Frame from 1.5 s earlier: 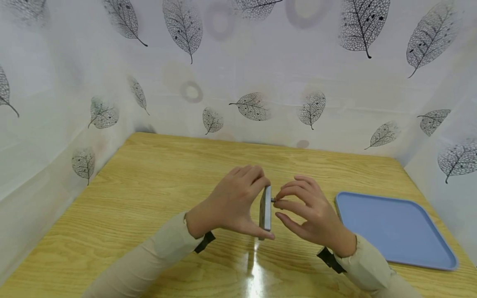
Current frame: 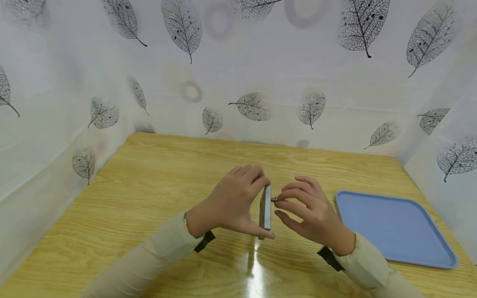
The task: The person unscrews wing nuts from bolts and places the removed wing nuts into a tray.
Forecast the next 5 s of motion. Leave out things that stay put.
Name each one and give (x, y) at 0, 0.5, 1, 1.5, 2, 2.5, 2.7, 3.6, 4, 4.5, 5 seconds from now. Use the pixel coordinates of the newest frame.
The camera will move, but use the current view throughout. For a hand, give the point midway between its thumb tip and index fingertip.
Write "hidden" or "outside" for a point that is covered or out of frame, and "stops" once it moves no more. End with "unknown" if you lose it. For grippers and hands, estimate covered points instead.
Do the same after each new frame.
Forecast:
right hand: (277, 211) (278, 201) (277, 206) (277, 211) (275, 202) (275, 204) (276, 205) (279, 201) (275, 202) (276, 205) (277, 201)

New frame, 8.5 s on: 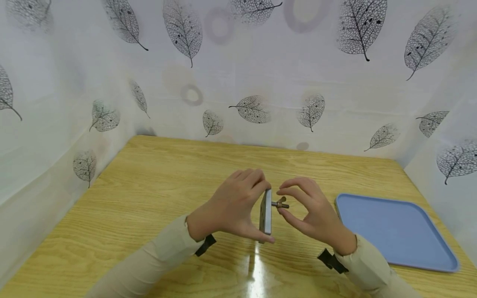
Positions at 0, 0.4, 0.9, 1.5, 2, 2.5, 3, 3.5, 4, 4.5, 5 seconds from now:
right hand: (279, 203) (277, 206) (279, 212) (279, 204) (277, 206) (278, 211) (280, 208) (278, 205) (278, 210) (279, 214) (276, 206)

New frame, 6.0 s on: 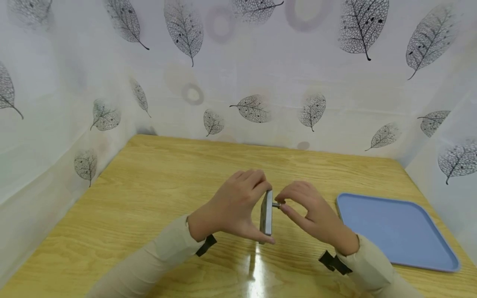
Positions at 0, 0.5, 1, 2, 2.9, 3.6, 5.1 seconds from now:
right hand: (278, 204) (279, 208) (280, 212) (281, 214) (281, 210) (281, 207) (283, 218)

